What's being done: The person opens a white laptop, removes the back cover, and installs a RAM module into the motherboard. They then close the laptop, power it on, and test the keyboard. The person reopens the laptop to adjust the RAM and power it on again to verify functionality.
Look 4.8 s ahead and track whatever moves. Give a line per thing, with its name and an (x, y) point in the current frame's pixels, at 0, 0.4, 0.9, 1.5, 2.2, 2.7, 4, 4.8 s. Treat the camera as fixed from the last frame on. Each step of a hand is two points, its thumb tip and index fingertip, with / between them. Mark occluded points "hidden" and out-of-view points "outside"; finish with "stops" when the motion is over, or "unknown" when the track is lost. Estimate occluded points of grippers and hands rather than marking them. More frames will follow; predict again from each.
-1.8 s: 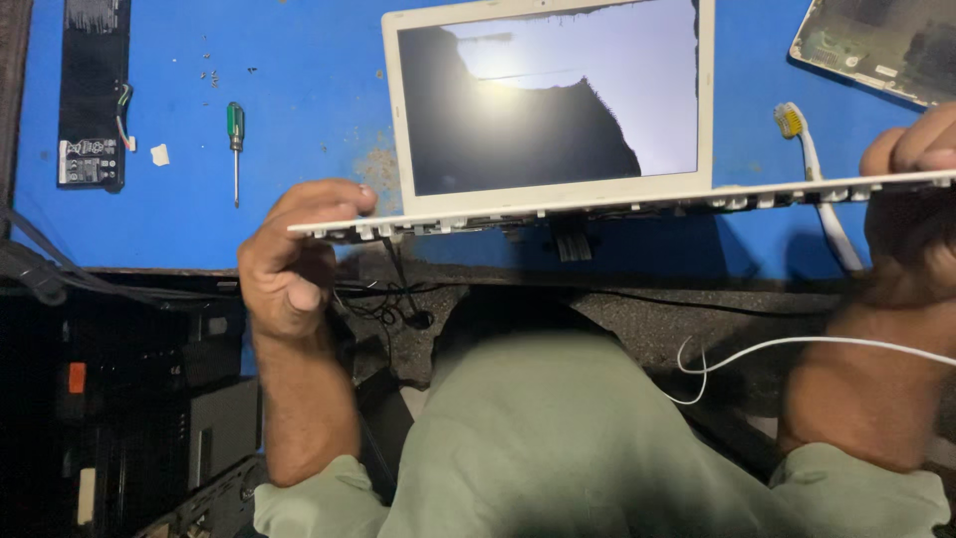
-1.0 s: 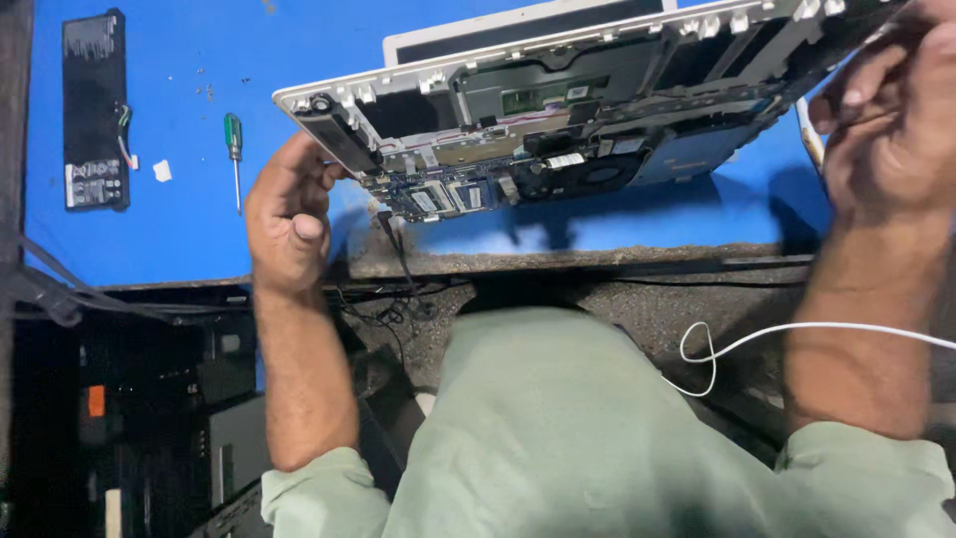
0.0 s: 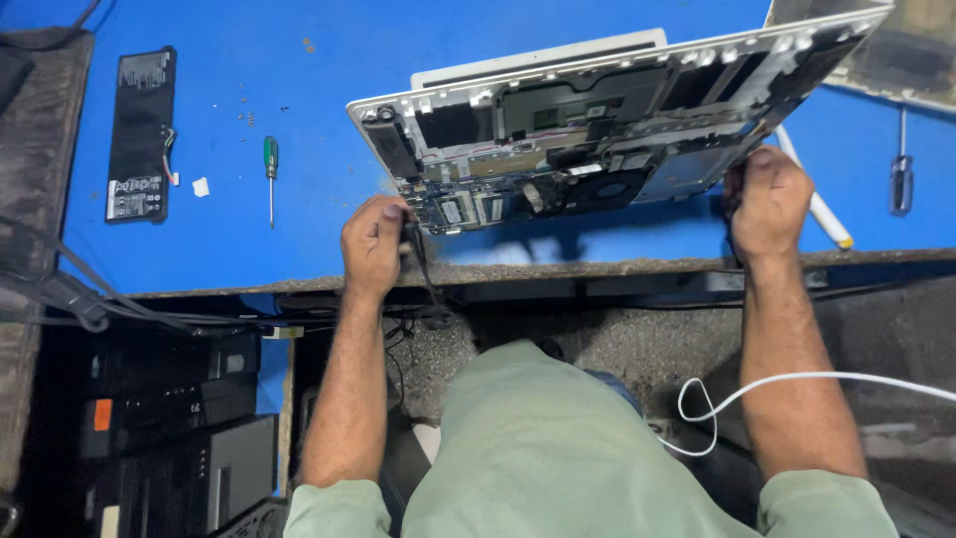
white laptop: (586, 134) (573, 136) (551, 116) (558, 117) (561, 117) (556, 115) (554, 112) (556, 106)
black power cable: (421, 260) (421, 260) (421, 260) (421, 260) (418, 285) (420, 280) (396, 276) (393, 270)
left hand: (392, 204)/(407, 214) (386, 204)/(390, 225) (389, 186)/(395, 216) (394, 179)/(388, 226) (402, 217)/(401, 216) (409, 215)/(407, 211) (366, 204)/(366, 199) (368, 198)/(365, 192)
right hand: (765, 150)/(732, 173) (754, 153)/(733, 184) (727, 141)/(725, 180) (724, 138)/(726, 182) (729, 150)/(726, 182) (723, 153)/(713, 166) (723, 149)/(713, 162) (721, 176)/(724, 144)

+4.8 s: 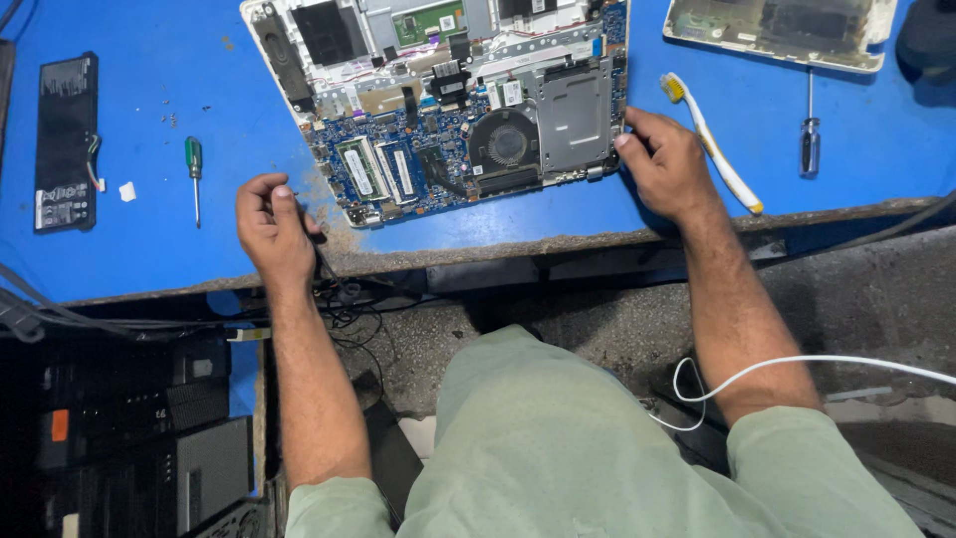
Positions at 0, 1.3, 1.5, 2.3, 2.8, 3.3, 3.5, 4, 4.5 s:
white laptop: (456, 82) (455, 81) (454, 69) (463, 73) (488, 82) (511, 90) (505, 92) (522, 96) (517, 105)
black power cable: (320, 257) (310, 278) (292, 312) (320, 317) hidden hidden hidden hidden hidden
left hand: (284, 187)/(283, 182) (263, 217)/(259, 214) (220, 272)/(223, 271) (221, 281)/(240, 267) (245, 223)/(258, 204) (248, 221)/(260, 206) (259, 221)/(269, 208) (300, 253)/(303, 243) (298, 326)/(318, 310)
right hand: (622, 136)/(623, 105) (631, 144)/(629, 115) (627, 144)/(626, 112) (627, 145)/(629, 112) (627, 148)/(636, 121) (633, 154)/(649, 130) (630, 158)/(647, 132) (640, 163)/(659, 137) (641, 164)/(657, 146)

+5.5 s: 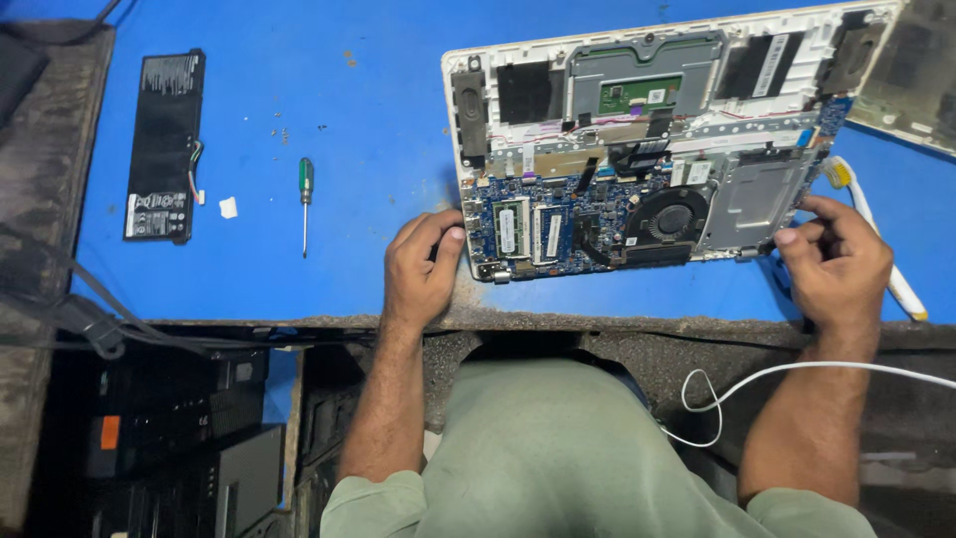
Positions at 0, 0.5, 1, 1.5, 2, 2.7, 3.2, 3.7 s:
white laptop: (645, 149) (647, 154) (641, 159) (637, 157) (631, 151) (635, 155) (630, 153) (615, 152)
right hand: (780, 229)/(802, 210) (782, 232)/(803, 215) (784, 235)/(807, 216) (782, 239)/(805, 211) (780, 243)/(811, 213) (779, 242)/(810, 210) (777, 245)/(809, 210) (775, 252)/(808, 208)

